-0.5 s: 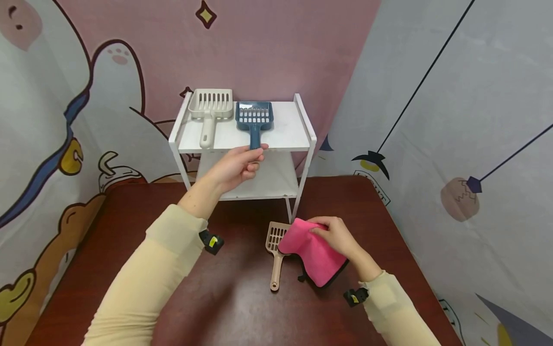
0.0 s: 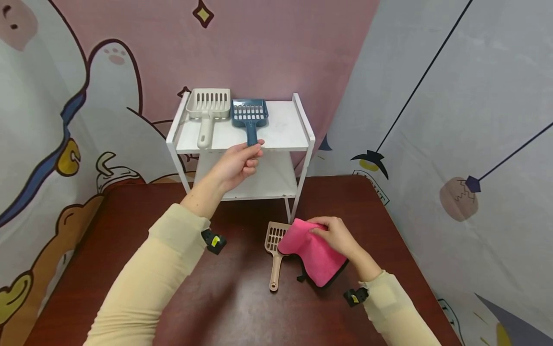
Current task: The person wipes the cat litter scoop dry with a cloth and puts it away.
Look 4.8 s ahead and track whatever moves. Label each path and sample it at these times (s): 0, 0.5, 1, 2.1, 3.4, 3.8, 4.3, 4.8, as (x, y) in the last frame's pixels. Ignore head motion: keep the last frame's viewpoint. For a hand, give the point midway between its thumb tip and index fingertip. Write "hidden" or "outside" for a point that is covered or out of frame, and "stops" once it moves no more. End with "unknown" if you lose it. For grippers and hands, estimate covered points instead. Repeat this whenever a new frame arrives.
left hand: (267, 143) (269, 148) (269, 147) (259, 193) (267, 253) (271, 259) stops

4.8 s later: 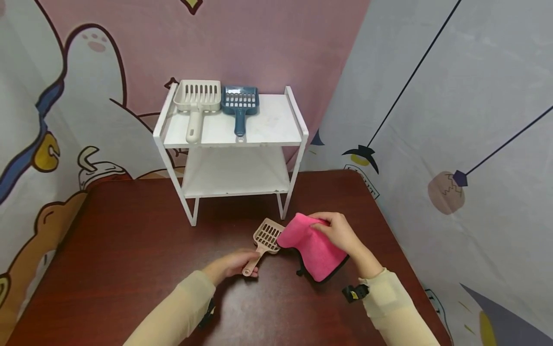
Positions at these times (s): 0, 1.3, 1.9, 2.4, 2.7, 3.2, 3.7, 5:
peach litter scoop: (265, 243) (250, 237) (259, 239) (258, 235) (259, 238) (260, 243) (264, 244) (258, 239)
pink cloth: (314, 247) (314, 244) (304, 244) (284, 241) (286, 247) (307, 256) (308, 243) (301, 252)
left hand: (266, 258) (237, 248) (246, 247) (246, 247) (247, 249) (247, 250) (249, 252) (245, 247)
right hand: (315, 223) (314, 219) (293, 218) (269, 244) (272, 250) (295, 243) (301, 213) (288, 227)

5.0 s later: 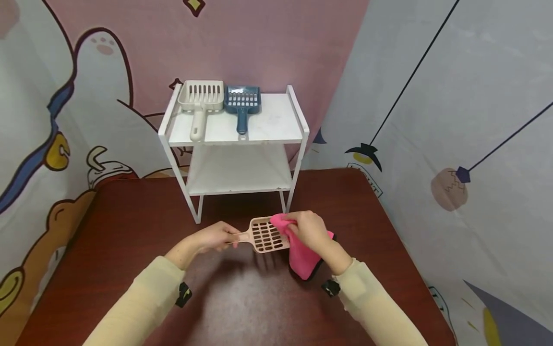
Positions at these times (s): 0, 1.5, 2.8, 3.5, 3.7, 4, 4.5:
pink cloth: (302, 248) (323, 249) (307, 249) (286, 223) (288, 225) (292, 233) (307, 243)
right hand: (290, 224) (316, 223) (300, 221) (272, 229) (276, 227) (282, 225) (301, 217)

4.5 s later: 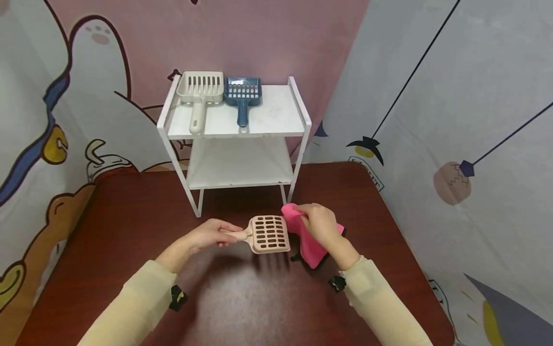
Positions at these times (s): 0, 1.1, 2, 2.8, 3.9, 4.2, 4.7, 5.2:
peach litter scoop: (260, 235) (262, 225) (268, 203) (275, 183) (275, 125) stops
pink cloth: (308, 237) (313, 245) stops
left hand: (245, 237) (246, 233) (256, 224) (263, 204) (276, 146) (277, 140) (282, 142) (286, 150)
right hand: (302, 212) (313, 219) stops

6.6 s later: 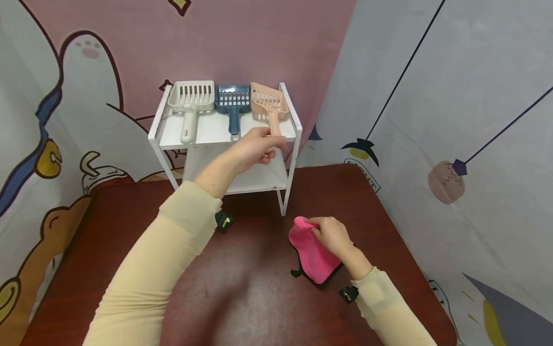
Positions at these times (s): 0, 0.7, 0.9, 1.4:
left hand: (290, 139) (293, 133) (291, 138) (275, 150)

